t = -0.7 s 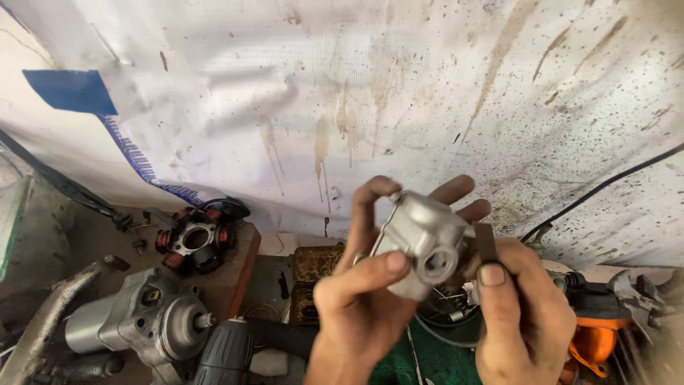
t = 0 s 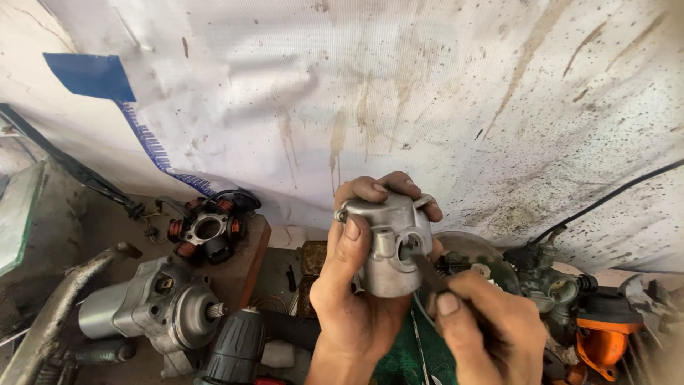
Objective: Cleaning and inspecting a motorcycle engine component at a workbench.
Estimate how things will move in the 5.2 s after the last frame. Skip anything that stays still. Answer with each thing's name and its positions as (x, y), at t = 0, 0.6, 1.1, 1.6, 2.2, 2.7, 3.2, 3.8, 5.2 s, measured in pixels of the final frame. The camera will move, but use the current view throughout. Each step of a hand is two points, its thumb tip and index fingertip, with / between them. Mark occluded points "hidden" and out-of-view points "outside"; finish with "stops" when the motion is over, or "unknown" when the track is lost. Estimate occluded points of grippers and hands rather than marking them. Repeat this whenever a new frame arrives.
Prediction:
silver carburetor float bowl: (387, 244) (397, 245) (398, 246) (396, 243) (393, 239) (384, 248) (379, 252) (381, 262) (397, 254)
flat dark metal scraper blade: (430, 278) (445, 261) (439, 268) (457, 305) (432, 263) (429, 277) (423, 274) (418, 286) (440, 264)
left hand: (351, 221)/(383, 194) (365, 224)/(393, 196) (357, 216)/(396, 197) (356, 218)/(391, 194) (377, 247)/(380, 188) (388, 251)/(373, 204) (399, 258)/(371, 212) (403, 265)/(365, 223) (396, 233)/(403, 202)
right hand: (456, 289)/(446, 297) (458, 287)/(449, 295) (453, 287)/(450, 282) (446, 316)/(448, 309) (450, 296)/(446, 304) (443, 301)/(440, 299) (439, 302)/(431, 306) (435, 318)/(424, 321) (455, 282)/(457, 285)

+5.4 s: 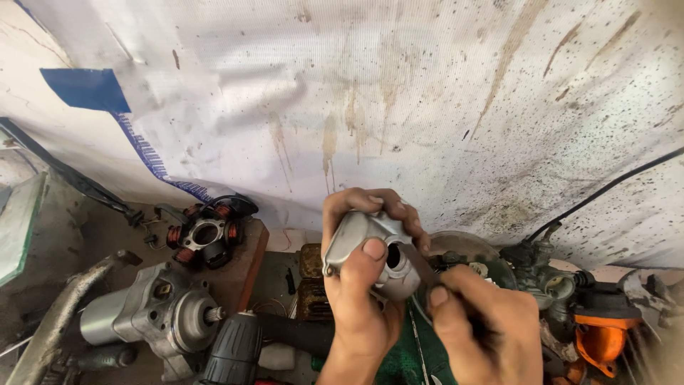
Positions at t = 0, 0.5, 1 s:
silver carburetor float bowl: (374, 252) (363, 262) (363, 263)
left hand: (376, 249)/(371, 208) (377, 262)/(349, 223) (384, 261)/(352, 225)
right hand: (439, 294)/(439, 294) (434, 298)/(426, 308) (432, 302)/(425, 311)

